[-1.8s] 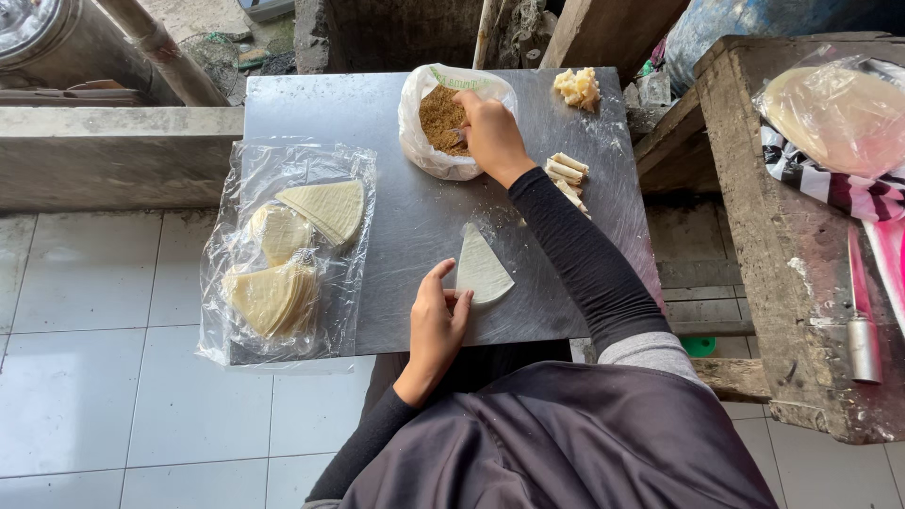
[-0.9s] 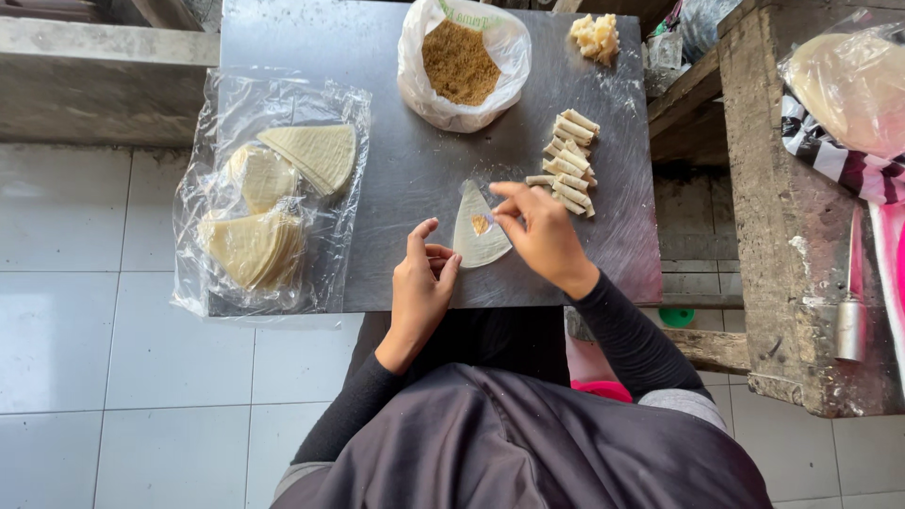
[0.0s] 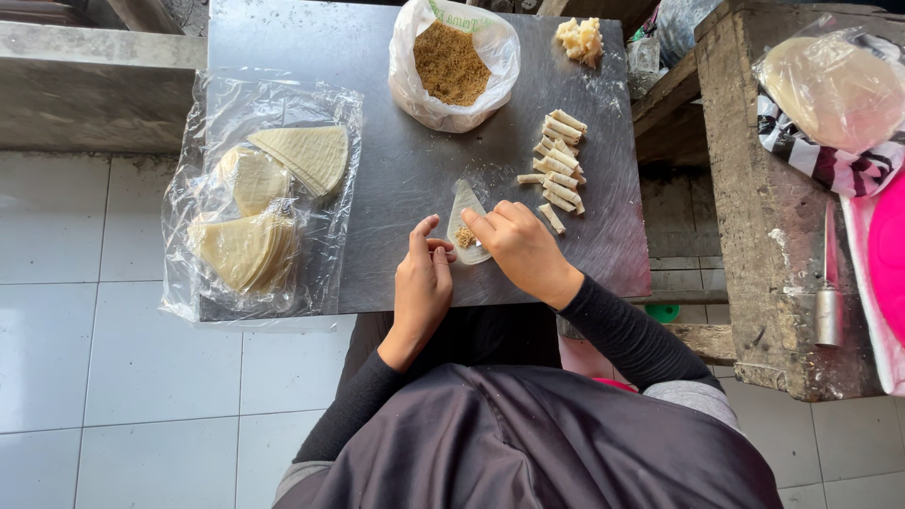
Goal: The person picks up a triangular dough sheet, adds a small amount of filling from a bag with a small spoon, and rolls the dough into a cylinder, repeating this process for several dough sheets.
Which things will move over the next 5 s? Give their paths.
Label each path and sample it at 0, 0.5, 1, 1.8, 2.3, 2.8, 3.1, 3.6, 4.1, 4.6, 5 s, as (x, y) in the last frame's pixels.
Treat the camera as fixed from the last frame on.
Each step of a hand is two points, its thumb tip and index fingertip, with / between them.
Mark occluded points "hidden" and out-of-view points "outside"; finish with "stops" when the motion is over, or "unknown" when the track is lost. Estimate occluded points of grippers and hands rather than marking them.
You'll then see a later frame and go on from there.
small white plastic spoon: (467, 232) (488, 141) (450, 72) stops
triangular dough sheet: (467, 229) (471, 228) (477, 226) (479, 224) (478, 226) (474, 223) (474, 221) (475, 219) (472, 215) stops
left hand: (439, 248)/(434, 219) (465, 241)/(442, 207) (472, 252)/(459, 207) (478, 253)/(473, 214) (479, 254)/(474, 215) (480, 271)/(472, 214) (478, 265)/(472, 213) (481, 267)/(471, 213) (469, 236)/(464, 200) (464, 215)/(455, 178) (458, 225)/(470, 199)
right hand: (485, 235)/(465, 209) (506, 137)/(497, 112) (505, 199)/(514, 158) (500, 246)/(510, 208) (499, 241)/(505, 209) (490, 253)/(490, 225) (489, 252)/(489, 221) (487, 242)/(490, 204) (483, 234)/(480, 187) (471, 217)/(471, 166) (478, 222)/(479, 180)

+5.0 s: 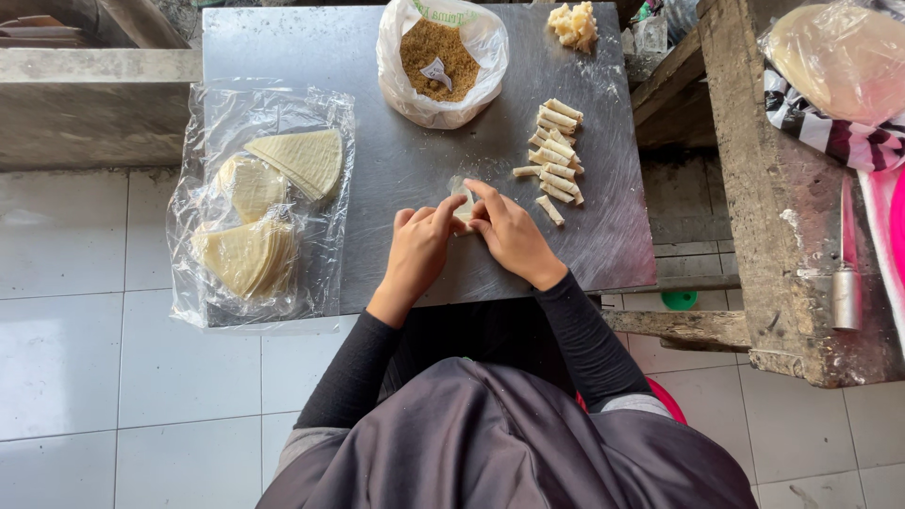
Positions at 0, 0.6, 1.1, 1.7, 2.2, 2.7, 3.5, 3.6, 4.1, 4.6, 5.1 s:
triangular dough sheet: (462, 209) (461, 206) (460, 204) (461, 200) (465, 204) (451, 161) (449, 167) (447, 165) (444, 162) stops
left hand: (451, 225)/(462, 198) (460, 224)/(448, 186) (456, 218)/(446, 195) (452, 210)/(450, 192) (452, 216)/(456, 197) (443, 157)/(422, 121) (356, 183)/(327, 152) (359, 184)/(326, 156) (431, 185)/(413, 140) (435, 169)/(426, 137) (432, 164)/(422, 133)
right hand: (471, 221)/(468, 179) (472, 224)/(466, 177) (471, 219)/(477, 176) (470, 209)/(480, 171) (471, 212)/(470, 180) (447, 150)/(474, 106) (463, 173)/(453, 130) (460, 169)/(451, 125) (460, 167)/(443, 123) (455, 164)/(449, 118) (454, 159)/(452, 117)

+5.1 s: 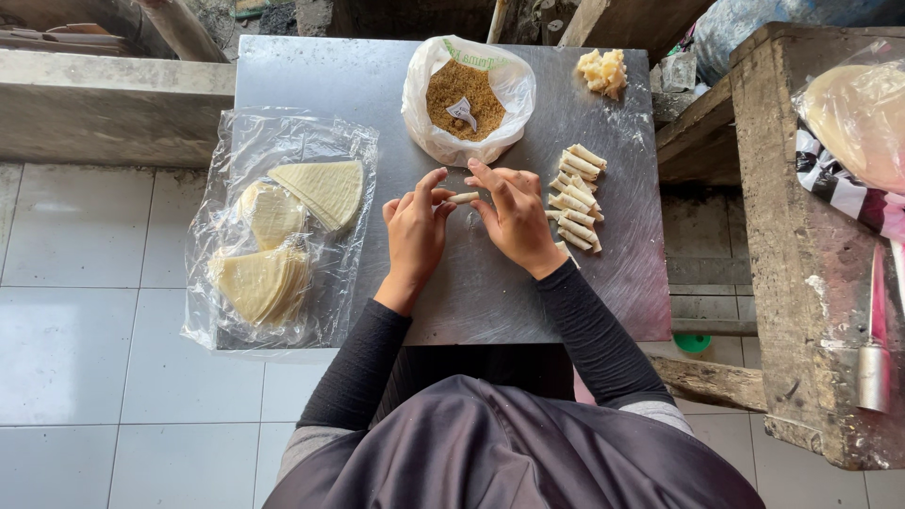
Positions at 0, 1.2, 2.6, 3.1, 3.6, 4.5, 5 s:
triangular dough sheet: (464, 198) (592, 169) hidden hidden hidden hidden hidden
triangular dough sheet: hidden (317, 177) (481, 257) stops
left hand: (450, 202)/(443, 173) (358, 191)/(337, 168) (488, 296)/(506, 275) (493, 308)/(507, 288) stops
right hand: (473, 201)/(474, 164) (585, 172)/(602, 136) (607, 164)/(591, 132) (505, 244)/(475, 228) (495, 248)/(475, 224) (505, 215)/(489, 205) (480, 94)/(470, 55)

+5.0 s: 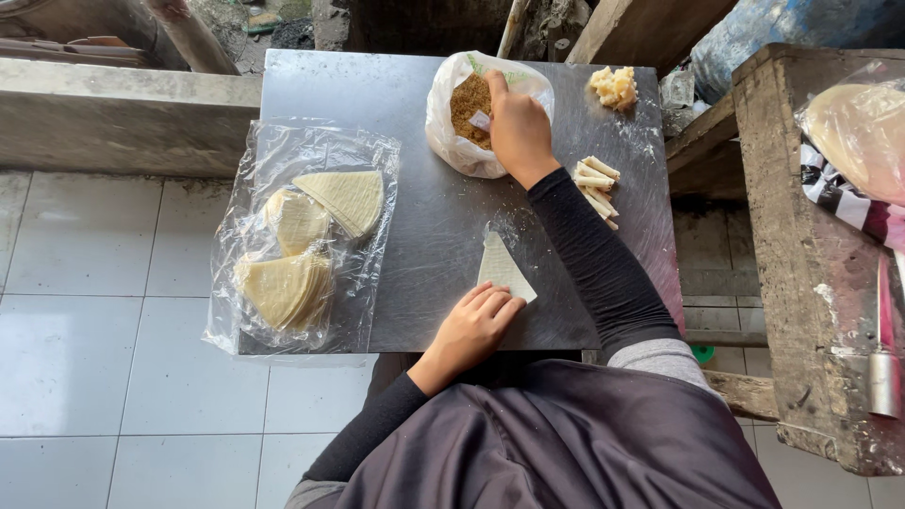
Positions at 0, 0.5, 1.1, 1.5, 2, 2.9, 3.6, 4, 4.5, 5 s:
small white plastic spoon: (481, 122) (475, 114) (473, 120) (495, 108) (519, 261) (497, 293) (532, 184) (500, 144) stops
left hand: (506, 317)/(520, 300) (508, 318)/(519, 301) (506, 320)/(520, 303) (501, 307)/(504, 288) (486, 309)/(467, 274) (488, 313)/(465, 277) (487, 313)/(468, 277) (485, 313)/(469, 278) (487, 313)/(474, 278) (509, 313)/(487, 281)
right hand: (498, 109)/(490, 71) (484, 100)/(466, 78) (476, 111)/(467, 83) (502, 103)/(504, 67) (538, 260)/(528, 233) (508, 297)/(494, 281) (554, 174)/(550, 158) (503, 147)/(513, 113) (530, 308)/(548, 273) (527, 301)/(548, 265)

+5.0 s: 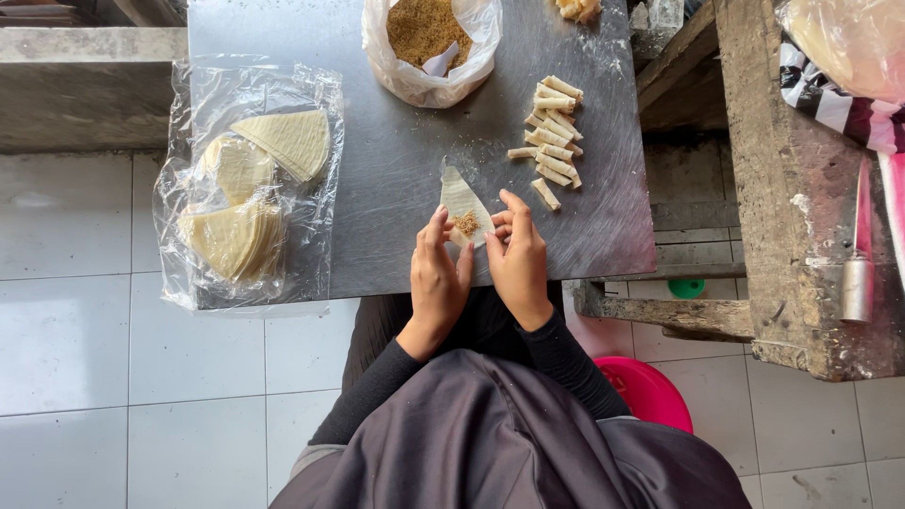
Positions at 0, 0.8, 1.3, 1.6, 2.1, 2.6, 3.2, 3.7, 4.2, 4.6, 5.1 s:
triangular dough sheet: (464, 215) (462, 210) (460, 205) stops
left hand: (469, 244)/(440, 209) (470, 249)/(461, 209) (460, 240)/(467, 212) (469, 248)/(459, 208) (456, 212)/(448, 177) (454, 214)/(448, 175) (461, 211)/(436, 180) (461, 218)/(452, 193) (452, 211)/(445, 186) (455, 212)/(435, 184) (457, 212)/(451, 193)
right hand: (488, 232)/(504, 192) (479, 238)/(486, 203) (471, 237)/(476, 199) (473, 239)/(472, 202) (470, 211)/(459, 168) (466, 212)/(459, 158) (466, 213)/(474, 161) (468, 218)/(468, 172) (465, 212)/(468, 166) (468, 213)/(483, 170) (469, 204)/(478, 169)

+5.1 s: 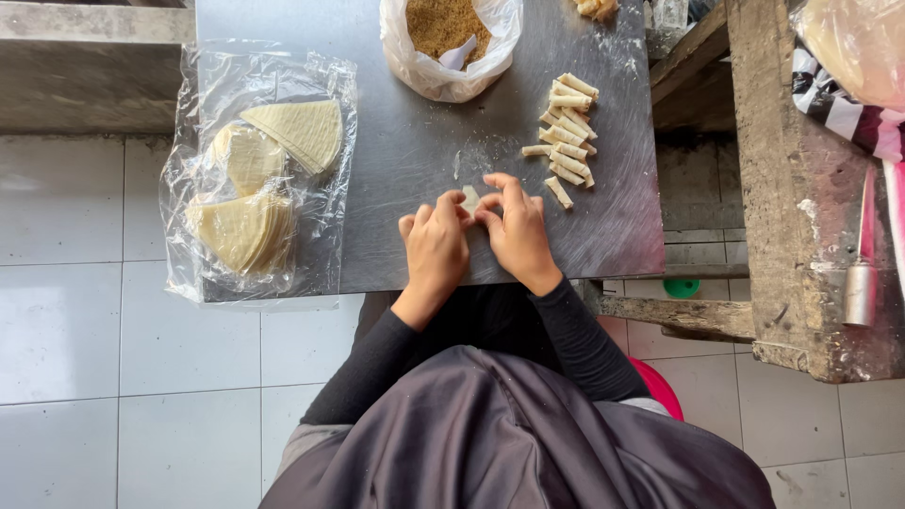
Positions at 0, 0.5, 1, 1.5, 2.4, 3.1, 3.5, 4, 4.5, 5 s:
triangular dough sheet: (470, 205) (465, 190) (494, 150) (567, 113) hidden hidden hidden hidden hidden hidden
triangular dough sheet: hidden hidden (310, 137) (295, 135) (461, 215) (465, 242) (467, 227) (467, 222) stops
left hand: (467, 215)/(461, 195) (433, 146)/(408, 99) (328, 161)/(292, 122) (341, 167)/(309, 122) (463, 262)/(481, 230) (455, 287)/(467, 257) (465, 274)/(480, 241) (463, 266)/(480, 234) (463, 266)/(479, 234) (454, 270)/(472, 239)
right hand: (479, 207)/(489, 172) (458, 140)/(499, 91) (503, 156)/(506, 118) (560, 142)/(576, 97) (518, 203)/(496, 167) (493, 191)/(460, 186) (497, 170)/(464, 161) (485, 200)/(461, 182) (475, 208)/(455, 182) (481, 189)/(461, 173)

